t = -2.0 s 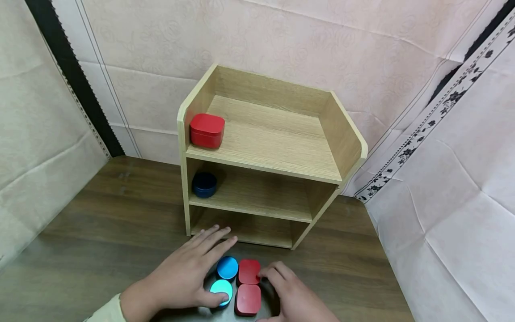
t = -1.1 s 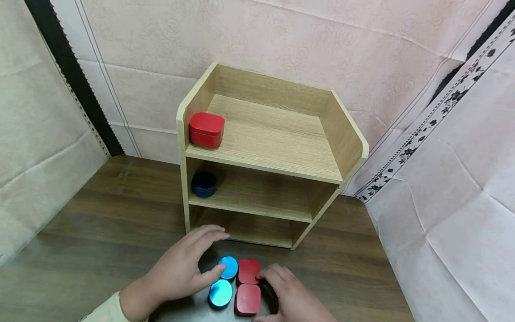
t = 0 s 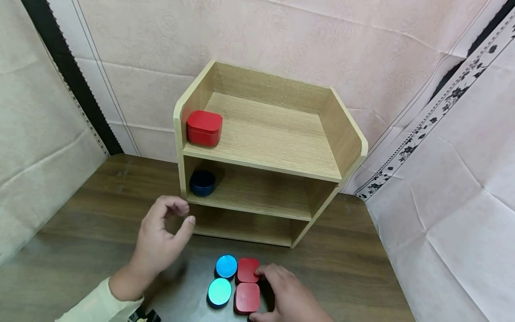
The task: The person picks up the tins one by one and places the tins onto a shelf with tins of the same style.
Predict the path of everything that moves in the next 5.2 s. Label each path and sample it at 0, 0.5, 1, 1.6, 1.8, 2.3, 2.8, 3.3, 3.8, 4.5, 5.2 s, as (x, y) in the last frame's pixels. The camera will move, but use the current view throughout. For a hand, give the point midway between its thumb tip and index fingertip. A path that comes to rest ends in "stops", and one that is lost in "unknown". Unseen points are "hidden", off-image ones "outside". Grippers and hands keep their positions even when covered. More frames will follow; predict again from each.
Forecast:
left hand: (188, 212) (179, 190) (181, 178) stops
right hand: (249, 294) (249, 294) (250, 297) (250, 299) (248, 300) (246, 303) (245, 305) (246, 309) (247, 309) (248, 309) (252, 307)

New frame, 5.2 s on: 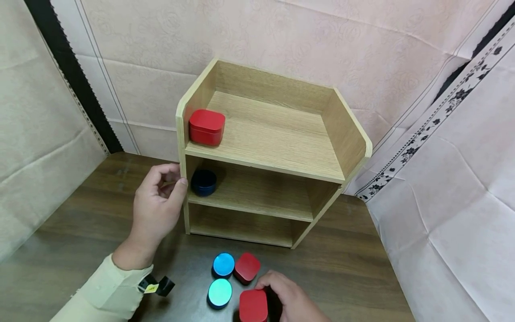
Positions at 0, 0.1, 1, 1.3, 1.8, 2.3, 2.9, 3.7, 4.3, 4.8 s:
red square tin: (253, 306) (255, 305) (260, 292) (262, 284) (269, 267) (274, 244) (277, 208) (265, 145) (254, 136) (249, 136)
right hand: (253, 308) (254, 307) (257, 291) (261, 282) (270, 268) (274, 245) (279, 210) (269, 145) (256, 137) (252, 139)

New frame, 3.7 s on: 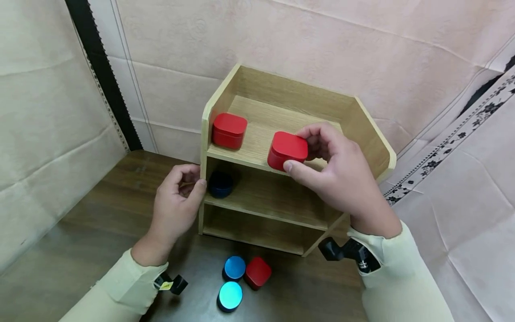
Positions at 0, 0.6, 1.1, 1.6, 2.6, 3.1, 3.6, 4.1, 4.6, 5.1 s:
red square tin: (287, 151) (276, 141) (271, 141) stops
right hand: (290, 151) (277, 142) (273, 144) (272, 144) (273, 140) (278, 140) (290, 144) (302, 157) (303, 181) (291, 211)

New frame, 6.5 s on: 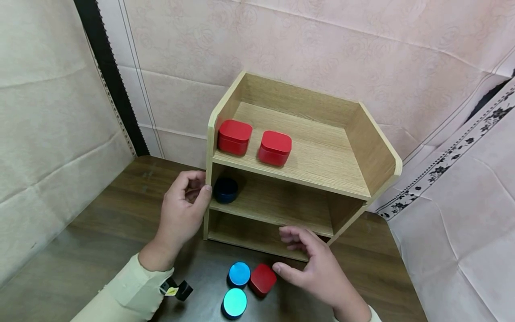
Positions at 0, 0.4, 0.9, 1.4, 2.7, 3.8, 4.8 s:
right hand: (274, 248) (268, 258) (266, 262) (265, 264) (258, 275) (255, 279) (255, 281)

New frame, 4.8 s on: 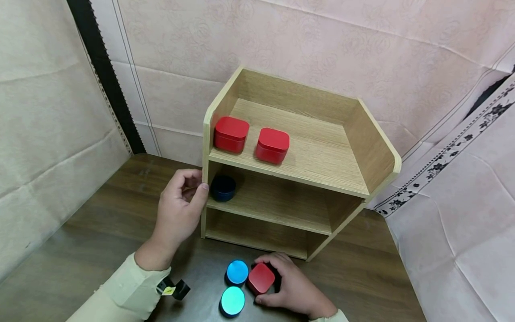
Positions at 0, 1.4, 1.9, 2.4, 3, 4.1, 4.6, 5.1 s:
red square tin: (261, 278) (269, 269) (271, 266) (284, 258) (303, 238) (332, 169) (323, 153) (317, 151)
right hand: (253, 280) (261, 269) (264, 266) (276, 256) (294, 237) (322, 167) (314, 151) (308, 151)

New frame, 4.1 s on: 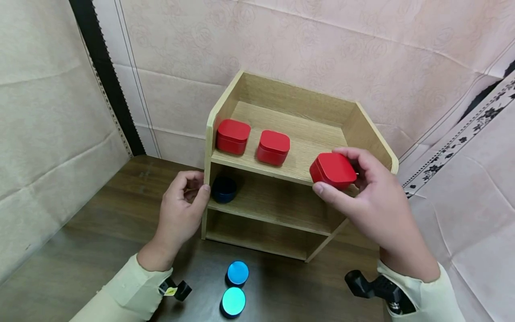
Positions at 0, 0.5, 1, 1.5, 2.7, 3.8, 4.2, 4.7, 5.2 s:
red square tin: (332, 171) (323, 155) (317, 153) stops
right hand: (322, 169) (314, 153) (308, 153) (307, 153) (314, 142) (314, 193) (301, 220) (274, 236) (260, 247)

